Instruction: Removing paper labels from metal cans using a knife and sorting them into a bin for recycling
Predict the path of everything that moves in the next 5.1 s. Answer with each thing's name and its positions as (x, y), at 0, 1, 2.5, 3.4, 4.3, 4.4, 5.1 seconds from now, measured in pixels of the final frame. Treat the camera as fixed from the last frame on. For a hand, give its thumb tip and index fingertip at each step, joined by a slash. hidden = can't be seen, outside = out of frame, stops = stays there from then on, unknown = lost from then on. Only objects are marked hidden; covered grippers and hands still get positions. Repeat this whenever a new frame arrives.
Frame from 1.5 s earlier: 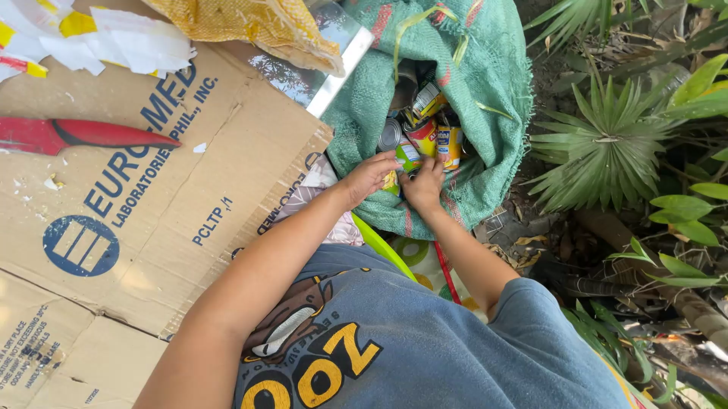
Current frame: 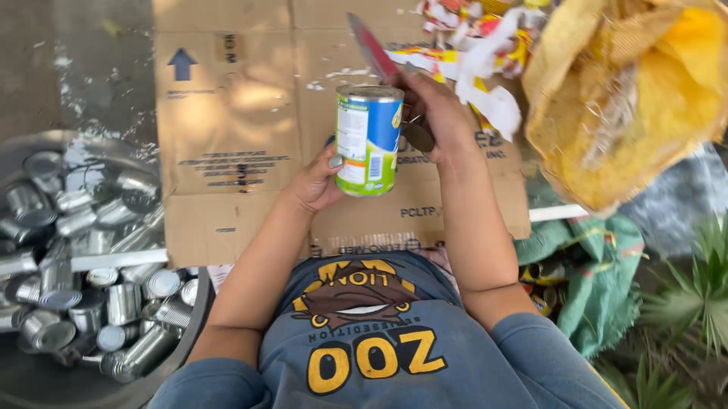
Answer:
green-labeled tin can: (367, 141) (394, 149) (111, 195) (104, 190) (98, 189) (97, 190) (114, 197)
red kitchen knife: (386, 68) (164, 151) stops
left hand: (341, 168)/(371, 136) (362, 137)/(379, 135) (100, 196)/(107, 177) (93, 190)/(88, 173) (90, 187)/(84, 173) (91, 188)/(83, 173) (116, 196)/(95, 174)
right hand: (415, 73)/(395, 82) (151, 56)/(155, 5) (143, 205)/(109, 176) (158, 201)/(121, 182) (152, 195)/(121, 193) (147, 195)/(119, 191) (138, 188)/(115, 173)

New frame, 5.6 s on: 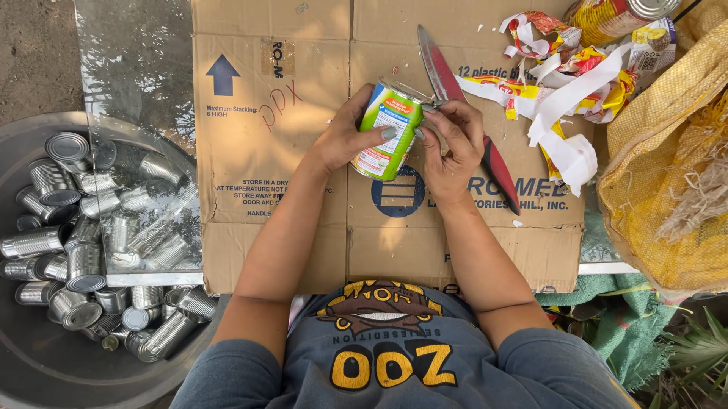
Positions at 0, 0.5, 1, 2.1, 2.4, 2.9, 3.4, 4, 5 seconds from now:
green-labeled tin can: (388, 131) (388, 131) (391, 128) (376, 102) (376, 102) (376, 101) (376, 96) stops
left hand: (389, 139)/(391, 104) (392, 137)/(390, 107) (398, 133)/(388, 106) (371, 97)/(369, 75) (374, 97)/(369, 77) (374, 92)/(369, 78) (372, 88)/(370, 76) (369, 89)/(368, 73) (367, 88)/(365, 72)
right hand: (422, 124)/(426, 108) (422, 122)/(425, 114) (424, 116)/(428, 98) (395, 148)/(398, 118) (396, 146)/(398, 122) (398, 140)/(392, 127) (403, 140)/(395, 130) (399, 138)/(400, 125) (400, 139)/(395, 132)

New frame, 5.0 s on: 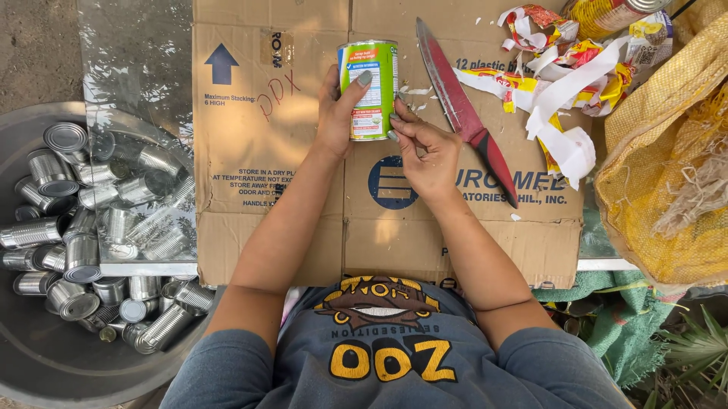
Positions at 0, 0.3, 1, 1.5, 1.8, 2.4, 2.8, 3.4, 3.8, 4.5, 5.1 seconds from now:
right hand: (397, 135)/(392, 127) (402, 125)/(400, 117) (412, 124)/(413, 110) (408, 129)/(409, 122) (416, 126)/(417, 119) (410, 126)/(409, 121) (407, 125)/(412, 118) (411, 124)/(416, 120) (411, 129)/(410, 122) (414, 122)/(421, 117) (399, 134)/(415, 113)

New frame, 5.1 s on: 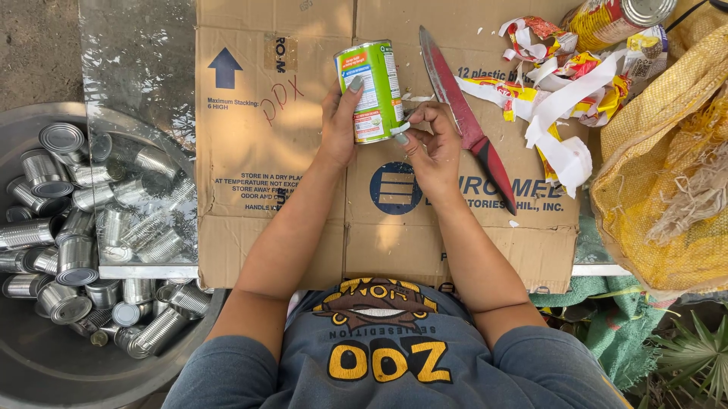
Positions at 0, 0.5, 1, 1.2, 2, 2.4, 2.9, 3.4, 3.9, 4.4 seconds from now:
green-labeled tin can: (370, 92) (375, 100) (375, 101) (377, 104) (378, 103) (377, 105) (391, 119) (392, 119) (371, 96) (376, 85)
left hand: (358, 87)/(366, 79) (373, 109)/(366, 73) (374, 109)/(365, 72) (378, 111)/(369, 73) (379, 108)/(370, 76) (381, 110)/(371, 76) (394, 129)/(385, 83) (391, 126)/(386, 82) (365, 101)/(365, 76) (358, 90)/(372, 78)
right hand: (397, 137)/(413, 116) (414, 126)/(422, 122) (395, 141)/(401, 127) (393, 145)/(400, 130) (399, 142)/(399, 135) (404, 132)/(407, 128) (410, 127)/(424, 103) (405, 129)/(422, 114) (396, 136)/(400, 98) (459, 140)/(474, 96)

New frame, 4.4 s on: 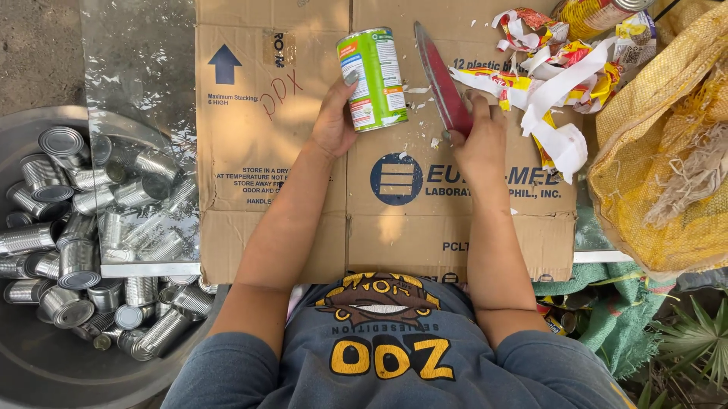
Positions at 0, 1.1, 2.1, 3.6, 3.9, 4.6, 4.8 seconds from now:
green-labeled tin can: (372, 80) (392, 96) (400, 91) (394, 90) (395, 90) (399, 91) (401, 92)
red kitchen knife: (457, 116) (403, 138) (411, 140) (411, 138) (436, 105) (424, 134) (403, 146)
left hand: (354, 84)/(368, 73) (375, 79)/(395, 79) (384, 73)/(404, 76) (379, 66)/(401, 73) (375, 69)/(402, 73) (383, 79)/(405, 83) (386, 80)/(405, 81)
right hand: (454, 136)/(470, 92) (418, 150)/(410, 132) (424, 152)/(417, 137) (424, 143)/(421, 138) (442, 123)/(437, 107) (429, 145)/(428, 137) (415, 156)/(410, 146)

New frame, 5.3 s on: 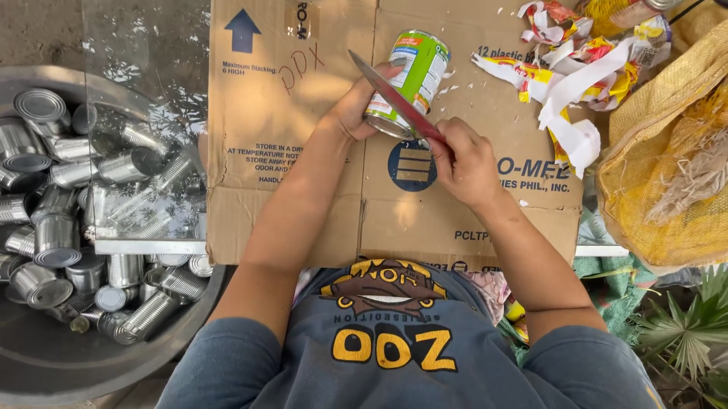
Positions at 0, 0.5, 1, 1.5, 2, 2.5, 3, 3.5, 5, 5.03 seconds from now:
green-labeled tin can: (407, 84) (403, 81) (399, 87) (403, 88) (397, 86) (389, 75) (378, 65) (388, 69) (399, 72) (399, 72)
red kitchen knife: (428, 128) (419, 129) (450, 114) (421, 135) (436, 117) (474, 79) (465, 87) stops
left hand: (396, 71)/(419, 75) (390, 63)/(414, 69) (384, 70)/(408, 74) (390, 71)/(413, 80) (381, 72)/(403, 74) (364, 71)/(388, 63) (351, 66)/(376, 52) (369, 78)/(375, 40) (382, 66)/(391, 50) (382, 66)/(391, 50)
right hand: (435, 142)/(434, 131) (429, 136)/(429, 129) (454, 129)/(458, 122) (430, 142)/(429, 133) (439, 120)/(439, 117) (474, 94)/(491, 60) (401, 128)/(414, 72) (405, 132)/(423, 81) (419, 116)/(421, 114) (419, 115)/(421, 114)

